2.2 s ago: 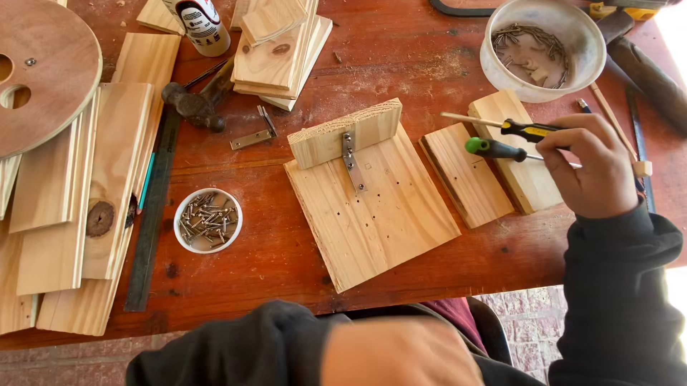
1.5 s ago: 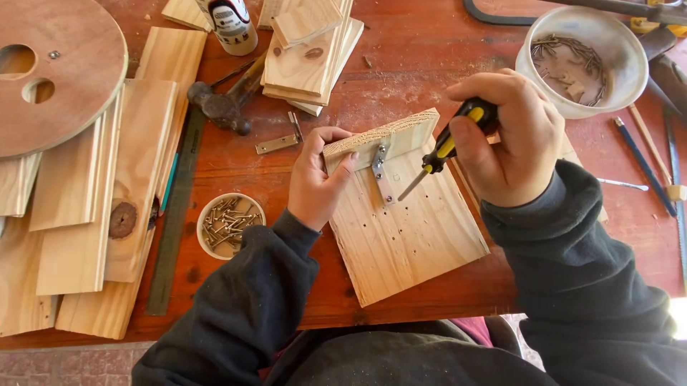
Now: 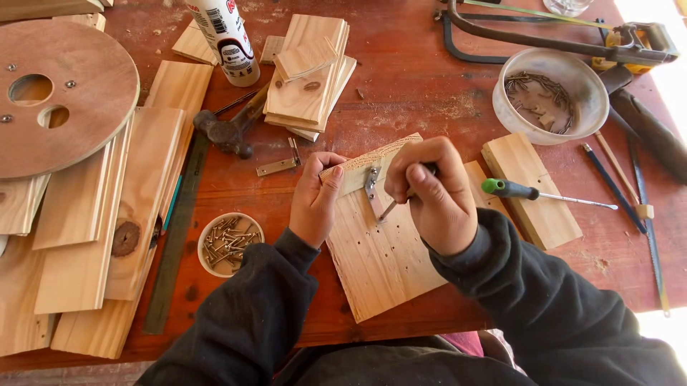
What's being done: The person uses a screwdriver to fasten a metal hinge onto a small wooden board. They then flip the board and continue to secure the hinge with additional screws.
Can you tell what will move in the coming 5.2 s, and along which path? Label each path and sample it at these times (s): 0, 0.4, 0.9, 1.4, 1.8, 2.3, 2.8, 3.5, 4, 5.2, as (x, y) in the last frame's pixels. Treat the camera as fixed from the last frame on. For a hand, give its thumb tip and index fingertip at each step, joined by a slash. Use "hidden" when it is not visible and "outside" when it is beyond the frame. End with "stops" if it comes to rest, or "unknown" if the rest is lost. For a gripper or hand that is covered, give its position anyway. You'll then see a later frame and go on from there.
black and yellow screwdriver: (408, 191) (413, 198) (413, 196) (418, 184) (394, 193) (397, 193) (395, 189) (411, 193) (411, 191) (406, 157)
left hand: (336, 168)/(342, 165) (337, 168)/(341, 161) (347, 188)/(347, 168) (370, 207)/(389, 190) (386, 212)/(390, 188) (395, 204)/(398, 174) (415, 197)/(412, 199) (429, 189)/(433, 183) (411, 193)/(411, 163) (345, 191)/(335, 163)
right hand: (408, 175)/(391, 175) (418, 188)/(401, 188) (424, 169)/(398, 188) (432, 159)/(423, 154) (413, 182)/(376, 184) (417, 177)/(371, 171) (411, 182)/(379, 169) (430, 187)/(385, 180) (415, 159)/(390, 160) (429, 117)/(424, 126)

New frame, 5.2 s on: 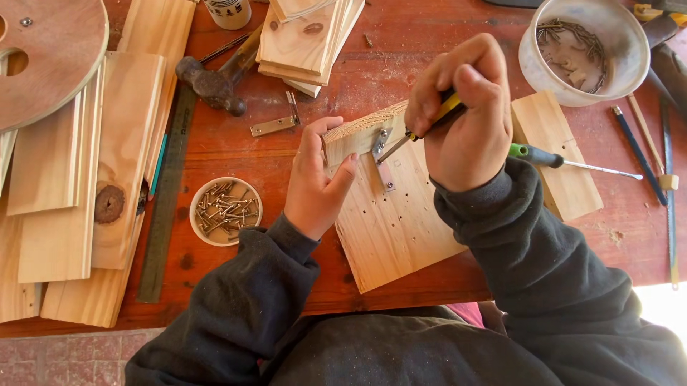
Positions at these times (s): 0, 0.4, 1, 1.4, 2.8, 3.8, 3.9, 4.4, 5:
black and yellow screwdriver: (429, 120) (408, 118) (422, 112) (415, 100) (421, 115) (401, 125) (402, 119) (422, 108) (417, 123)
left hand: (351, 158)/(340, 126) (346, 151)/(338, 126) (349, 155)/(340, 126) (350, 153)/(339, 124) (346, 154)/(334, 123) (327, 151)/(322, 123) (327, 149)/(322, 122) (341, 151)/(333, 125) (334, 156)/(329, 129)
right hand: (462, 69)/(453, 82) (404, 92)/(394, 111) (443, 60)/(419, 72) (447, 46)/(420, 57) (445, 80)/(409, 111) (411, 98)/(379, 121) (412, 79)/(381, 81) (451, 69)/(390, 106) (427, 83)/(399, 105)

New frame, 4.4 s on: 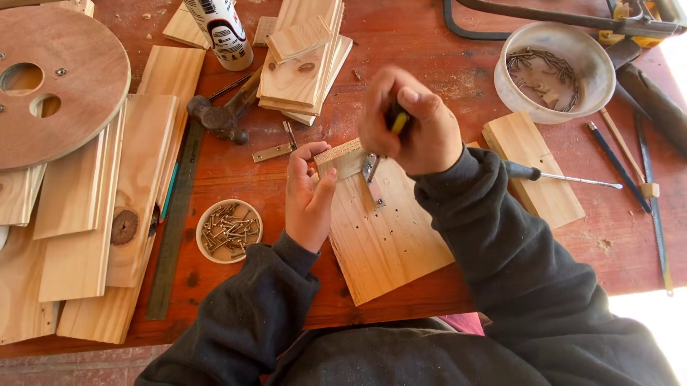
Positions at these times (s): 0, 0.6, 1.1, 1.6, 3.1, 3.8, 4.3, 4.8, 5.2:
black and yellow screwdriver: (394, 128) (389, 141) (391, 131) (400, 134) (379, 126) (394, 127) (390, 125) (401, 121) (389, 123)
right hand: (413, 94)/(368, 128) (392, 107)/(374, 126) (402, 84)/(374, 104) (403, 112)/(383, 125) (390, 79)/(363, 94) (406, 75)/(392, 92) (400, 97)/(389, 101) (427, 65)/(392, 108) (405, 76)/(380, 90)

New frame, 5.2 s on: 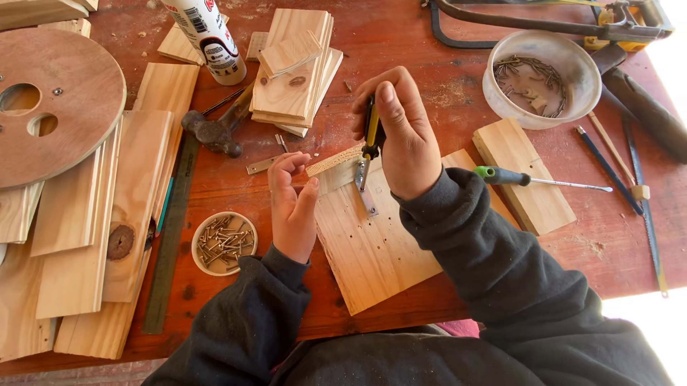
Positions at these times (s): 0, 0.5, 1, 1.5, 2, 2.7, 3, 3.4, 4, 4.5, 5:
black and yellow screwdriver: (372, 135) (380, 141) (371, 137) (387, 137) (370, 138) (371, 163) (366, 164) (370, 150) (364, 129) (371, 151) (349, 142)
left hand: (312, 183)/(308, 160) (313, 180)/(309, 161) (310, 180)/(308, 162) (312, 179)/(309, 161) (312, 184)/(308, 160) (367, 175)/(365, 130) (377, 172)/(377, 165) (367, 162)/(364, 154) (379, 169)/(361, 161) (370, 169)/(363, 164) (347, 163)/(348, 153)
right hand: (385, 90)/(364, 103) (406, 96)/(358, 123) (384, 92)/(366, 110) (408, 82)/(373, 133) (382, 88)/(357, 116) (356, 131)/(336, 141) (355, 131)/(326, 126) (340, 138)/(331, 125) (345, 124)/(328, 119) (365, 129)/(334, 119) (337, 140)/(322, 131)

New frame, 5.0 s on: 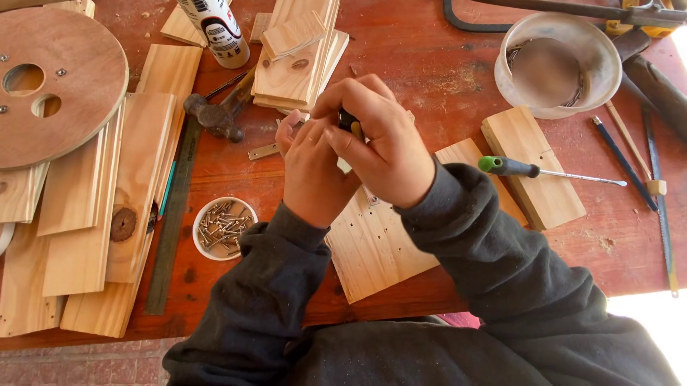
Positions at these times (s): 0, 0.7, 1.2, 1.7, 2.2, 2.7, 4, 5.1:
black and yellow screwdriver: (351, 127) (360, 121) (370, 126) (371, 126) (365, 124) (364, 116) (359, 132) (352, 123)
left hand: (350, 149)/(350, 138) (363, 149)/(350, 127) (382, 166)/(371, 128) (368, 155)/(370, 146) (363, 152)/(363, 142) (362, 152)/(363, 141) (354, 159)/(351, 144) (355, 152)/(352, 146)
right hand: (337, 123)/(322, 113) (339, 108)/(332, 115) (360, 134)/(335, 143) (341, 123)/(331, 114) (371, 118)/(332, 107) (344, 115)/(328, 82) (340, 124)/(318, 90) (359, 121)/(322, 91)

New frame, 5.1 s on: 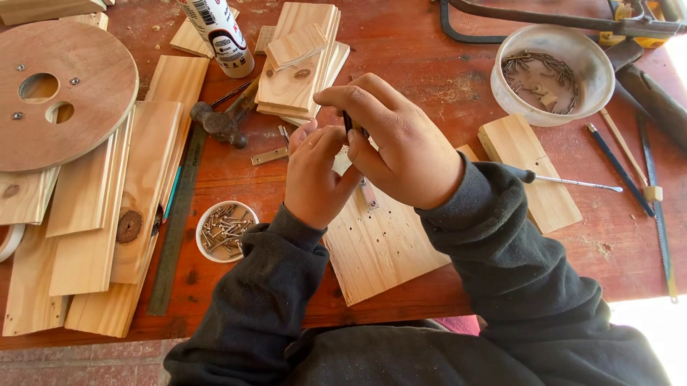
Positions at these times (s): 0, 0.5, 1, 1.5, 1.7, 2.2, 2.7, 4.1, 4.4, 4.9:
black and yellow screwdriver: (351, 129) (364, 128) (384, 119) (392, 123) (392, 123) (391, 123) (391, 124) (371, 143) (365, 156) (389, 144)
left hand: (354, 157)/(351, 151) (356, 171)/(345, 148) (360, 182)/(357, 183) (362, 182)/(360, 183) (364, 183)/(358, 183) (370, 184)/(354, 178) (367, 185)/(363, 184) (234, 231)/(223, 226) (281, 228)/(272, 215) (367, 217)/(362, 180)
right hand: (357, 126)/(322, 98) (354, 124)/(333, 98) (383, 112)/(356, 86) (380, 122)/(367, 101) (378, 121)/(367, 101) (377, 121)/(365, 102) (377, 120)/(365, 103) (365, 133)/(348, 116) (358, 141)/(345, 129) (382, 126)/(370, 114)

